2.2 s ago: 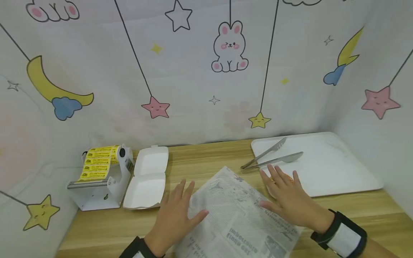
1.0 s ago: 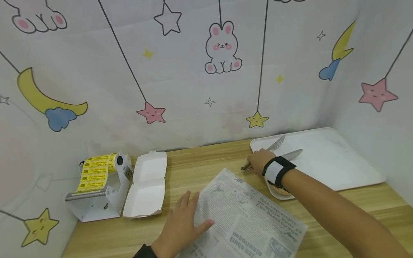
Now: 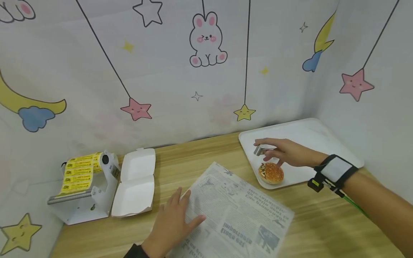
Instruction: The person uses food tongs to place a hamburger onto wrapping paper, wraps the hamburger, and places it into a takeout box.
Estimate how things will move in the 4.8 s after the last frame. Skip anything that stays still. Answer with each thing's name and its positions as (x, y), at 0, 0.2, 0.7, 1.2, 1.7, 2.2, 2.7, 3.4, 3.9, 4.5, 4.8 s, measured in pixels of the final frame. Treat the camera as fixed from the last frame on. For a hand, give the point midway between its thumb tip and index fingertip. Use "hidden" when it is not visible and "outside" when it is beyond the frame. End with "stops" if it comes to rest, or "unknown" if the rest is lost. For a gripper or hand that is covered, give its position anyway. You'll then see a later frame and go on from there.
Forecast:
metal food tongs: (263, 150) (266, 151) (272, 148) (276, 134) (274, 139) (292, 145) (306, 173) (302, 178) (288, 170) (249, 206) (252, 208)
sesame bun hamburger: (271, 173) (271, 173) (271, 173) (271, 173) (271, 173) (271, 173) (271, 173) (272, 171) (258, 163) (223, 208) (224, 210)
right hand: (255, 150) (258, 149) (263, 146) (280, 135) (281, 144) (309, 164) (325, 190) (313, 192) (308, 190) (274, 220) (273, 222)

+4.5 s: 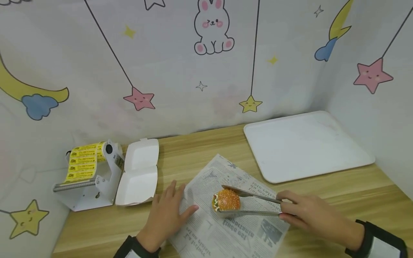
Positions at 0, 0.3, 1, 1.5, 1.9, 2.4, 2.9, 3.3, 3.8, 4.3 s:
metal food tongs: (253, 204) (256, 205) (297, 141) (308, 141) (307, 142) (310, 147) stops
newspaper-print wrapping paper: (226, 219) (226, 219) (226, 219) (226, 219) (226, 219) (226, 219) (226, 219) (226, 219) (227, 209) (227, 210)
left hand: (189, 194) (190, 194) (191, 195) (190, 195) (190, 195) (191, 185) (212, 157) (216, 164) (216, 169) (214, 160)
right hand: (278, 216) (277, 218) (306, 162) (312, 154) (310, 158) (298, 156) (258, 212) (257, 219) stops

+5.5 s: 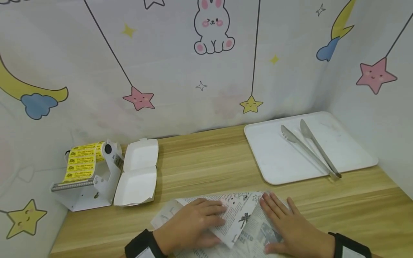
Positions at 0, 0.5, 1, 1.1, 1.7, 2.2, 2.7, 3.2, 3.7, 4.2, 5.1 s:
newspaper-print wrapping paper: (232, 222) (232, 224) (231, 224) (232, 224) (232, 223) (231, 223) (232, 216) (227, 214) (223, 211) stops
left hand: (219, 227) (220, 224) (220, 224) (220, 224) (222, 230) (219, 234) (217, 214) (217, 207) (211, 193) (211, 191) (209, 188)
right hand: (257, 222) (256, 222) (245, 241) (244, 239) (247, 234) (253, 221) (254, 208) (239, 204) (237, 202) (235, 192) (230, 199)

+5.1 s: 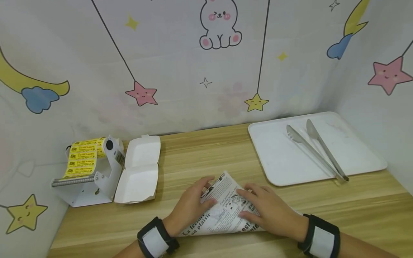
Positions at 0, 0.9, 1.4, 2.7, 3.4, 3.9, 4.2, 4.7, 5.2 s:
newspaper-print wrapping paper: (226, 209) (234, 215) (238, 216) (242, 215) (239, 203) (239, 202) (239, 203) (237, 203) (234, 203)
left hand: (212, 188) (227, 212) (226, 215) (226, 217) (222, 204) (223, 203) (225, 204) stops
right hand: (233, 200) (235, 203) (246, 198) (272, 202) (269, 186) (263, 200) (253, 198) (252, 196) (241, 197)

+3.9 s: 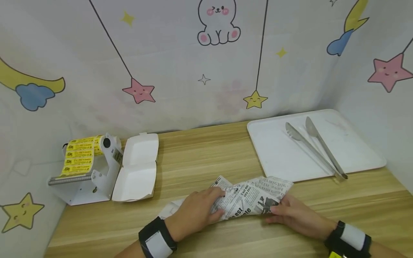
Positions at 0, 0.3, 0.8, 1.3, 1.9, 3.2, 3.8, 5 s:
newspaper-print wrapping paper: (237, 201) (237, 201) (236, 201) (232, 202) (227, 203) (211, 211) (210, 207) (242, 200)
left hand: (221, 202) (223, 202) (224, 202) (225, 203) (225, 204) (175, 208) (179, 191) (234, 194)
right hand: (261, 198) (251, 196) (250, 194) (239, 196) (227, 192) (223, 201) (224, 200) (223, 210)

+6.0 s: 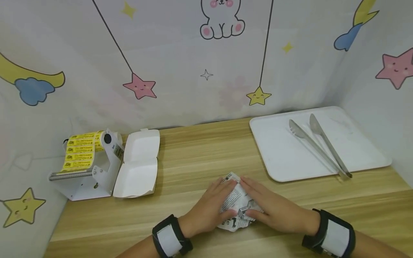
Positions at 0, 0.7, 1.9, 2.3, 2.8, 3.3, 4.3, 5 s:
yellow sticker label: hidden hidden hidden hidden hidden (77, 167) (71, 176) (66, 178)
left hand: (232, 195) (228, 197) (226, 193) (189, 178) (83, 180) (69, 176) (60, 187) (51, 180)

